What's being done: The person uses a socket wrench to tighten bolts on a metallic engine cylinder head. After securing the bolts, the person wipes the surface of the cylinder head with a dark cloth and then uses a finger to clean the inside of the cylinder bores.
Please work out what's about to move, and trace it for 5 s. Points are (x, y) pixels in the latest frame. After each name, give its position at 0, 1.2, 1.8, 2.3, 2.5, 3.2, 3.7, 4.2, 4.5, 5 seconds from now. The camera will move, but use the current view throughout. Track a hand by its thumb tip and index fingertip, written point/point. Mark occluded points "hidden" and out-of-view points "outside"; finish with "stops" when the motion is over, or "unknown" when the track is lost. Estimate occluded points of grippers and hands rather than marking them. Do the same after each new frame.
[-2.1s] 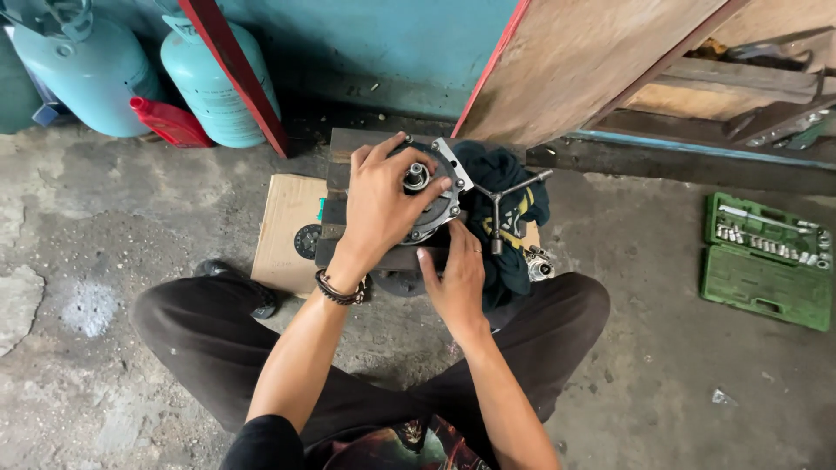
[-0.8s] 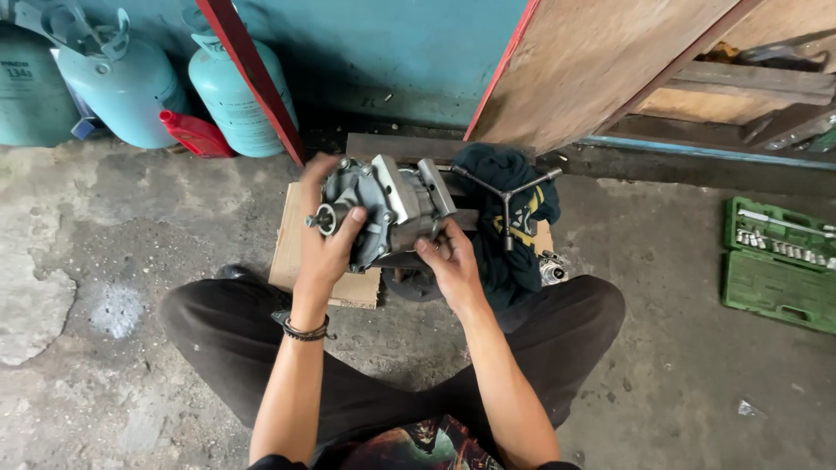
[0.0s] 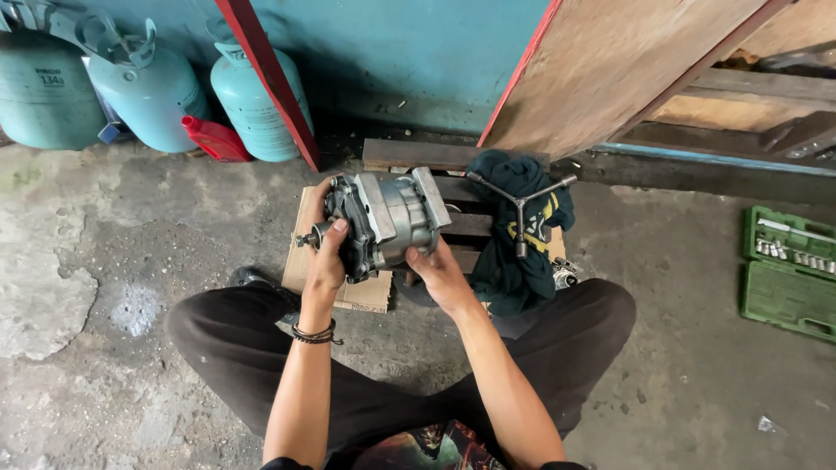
metal cylinder head housing: (384, 219) (425, 214) (449, 193) (446, 195) (437, 190) (455, 189) (467, 167) (460, 175) (452, 183) (443, 182)
left hand: (341, 224)/(332, 173) (383, 211)/(405, 213) (418, 216)/(451, 218) (433, 218)/(476, 224) (416, 251)/(452, 253) (391, 237)/(395, 208) (410, 187)/(415, 163) (416, 202)/(416, 171) (412, 220)/(408, 179) (406, 212)/(408, 181)
right hand: (407, 251)/(403, 238) (419, 260)/(456, 192) (433, 237)/(455, 163) (434, 236)/(448, 166) (440, 233)/(450, 161) (465, 240)/(464, 166) (479, 196)/(476, 133) (473, 218)/(471, 146) (461, 230)/(452, 160) (452, 225)/(441, 159)

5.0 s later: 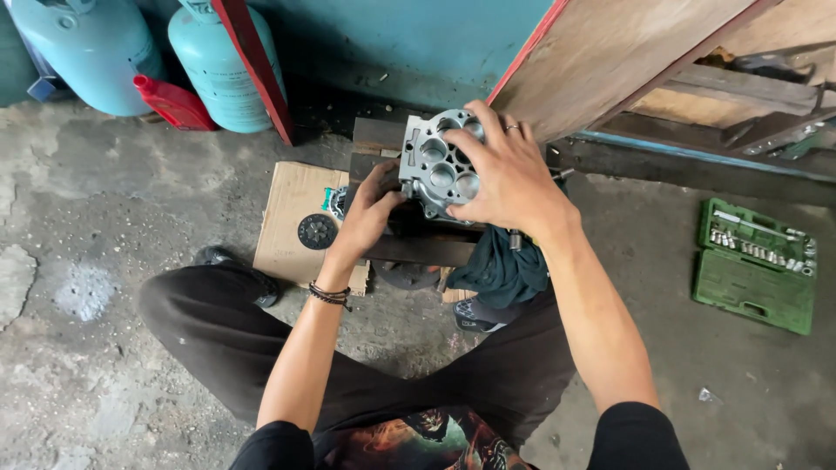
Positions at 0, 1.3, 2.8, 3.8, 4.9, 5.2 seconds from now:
metal cylinder head housing: (447, 164) (448, 159) (445, 163) (447, 158) (449, 160) (470, 154)
Y-shaped socket wrench: (515, 238) hidden (351, 216) (397, 213) stops
dark cloth with yellow print: (507, 261) (507, 261) (507, 261) (512, 248) (489, 263) (492, 273)
left hand: (403, 196)/(403, 161) (500, 259)/(501, 232) (300, 226)/(313, 219) (529, 281)/(498, 222) (457, 315)/(476, 283) (443, 314)/(472, 291)
right hand: (454, 211)/(446, 139) (444, 212)/(450, 130) (437, 218)/(451, 136) (455, 208)/(449, 102) (445, 212)/(444, 104) (446, 208)/(459, 95)

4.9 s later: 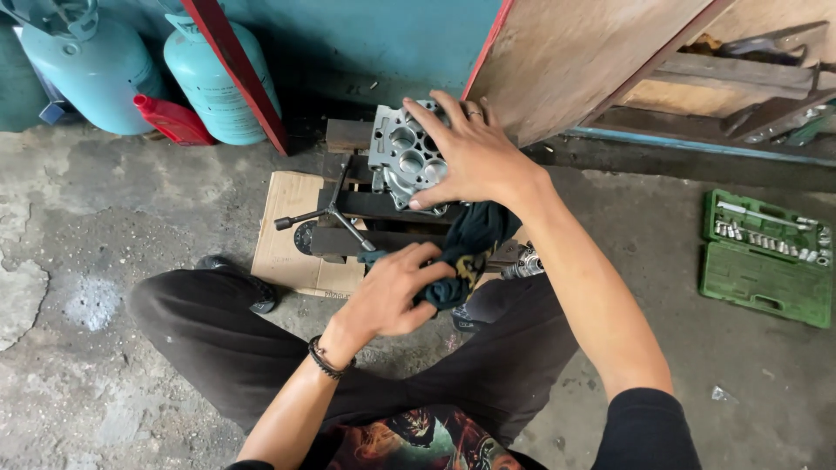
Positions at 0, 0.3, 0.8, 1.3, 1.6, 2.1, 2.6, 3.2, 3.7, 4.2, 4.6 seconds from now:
metal cylinder head housing: (418, 154) (434, 146) stops
dark cloth with yellow print: (460, 255) (461, 264) (444, 239) (427, 237) (408, 249) (429, 222) (454, 245) (443, 235) (435, 232) (477, 240) (472, 243)
left hand: (427, 306)/(447, 274) (411, 304)/(440, 281) (377, 277)/(414, 213) (357, 258)/(367, 217) (358, 256)/(342, 230) (343, 200)/(345, 207) (423, 283)/(419, 283) (366, 246)/(368, 240) (330, 193)/(318, 187) (363, 138)/(372, 126) (390, 140)/(399, 133)
right hand: (418, 206)/(411, 101) (412, 200)/(424, 91) (486, 234)/(477, 206) (477, 233)/(482, 213) (478, 241)/(484, 211) (476, 235)/(479, 195) (475, 253)/(492, 217) (479, 220)/(495, 224) (478, 209)/(493, 184) (499, 170)/(509, 150) (479, 144)/(482, 134)

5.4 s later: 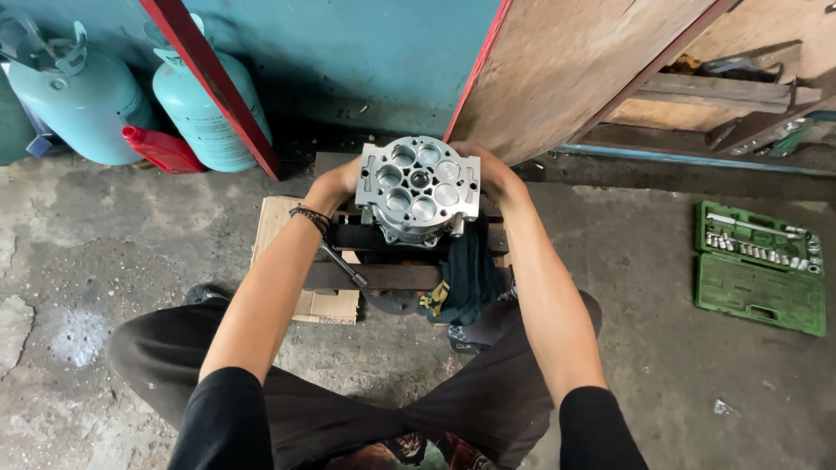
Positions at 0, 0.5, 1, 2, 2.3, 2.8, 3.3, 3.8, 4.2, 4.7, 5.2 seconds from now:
dark cloth with yellow print: (466, 272) (469, 274) (473, 273) (482, 271) (480, 269) (474, 276) (478, 277) (477, 283) (473, 278) (475, 277) (431, 315)
left hand: (387, 135)/(398, 149) (390, 138)/(397, 148) (404, 142)/(409, 149) (394, 167)/(392, 164) (370, 184)/(368, 174) (408, 177)/(405, 154) (388, 166)/(391, 157) (376, 187)/(362, 199) (353, 199)/(376, 199) (470, 330)/(420, 279) (379, 341)/(384, 337)
right hand: (442, 165)/(436, 164) (435, 162)/(429, 155) (426, 146)/(424, 144) (481, 173)/(476, 177) (480, 176)/(465, 175) (471, 177)/(466, 173) (479, 184)/(469, 173) (491, 185)/(485, 168) (493, 178)/(485, 162) stops

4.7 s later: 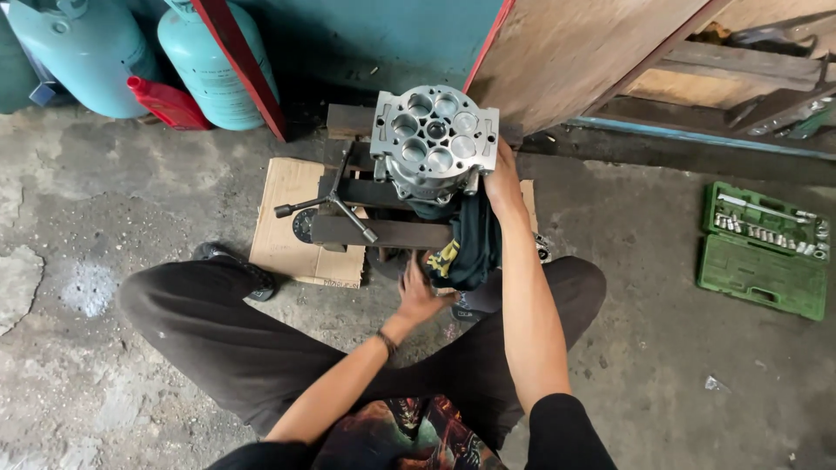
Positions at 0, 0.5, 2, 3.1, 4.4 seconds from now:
dark cloth with yellow print: (470, 242) (424, 275) (394, 221) (364, 210) (359, 203)
left hand: (463, 296)/(415, 245) (372, 297)/(377, 295) (348, 172)/(349, 140) (379, 207)/(379, 186) (359, 193)/(358, 188)
right hand: (494, 137)/(484, 123) (492, 138)/(484, 119) (497, 144)/(485, 133) (466, 172)/(518, 97) (389, 178)/(395, 96)

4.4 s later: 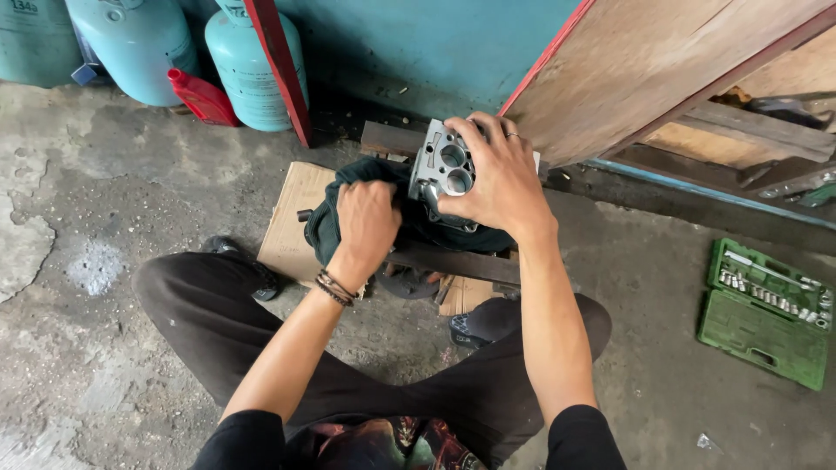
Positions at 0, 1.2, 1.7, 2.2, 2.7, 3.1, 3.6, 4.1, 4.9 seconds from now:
dark cloth with yellow print: (392, 219) (399, 216) (398, 218) (410, 224) (401, 221) (382, 203) (394, 201) stops
left hand: (390, 209)/(390, 204) (388, 178)/(390, 159) (405, 181)/(401, 167) (409, 164)/(411, 162) (409, 160)/(413, 157) (377, 161)/(374, 118) (389, 179)/(369, 156) (414, 148)/(390, 148) (420, 123)/(419, 121)

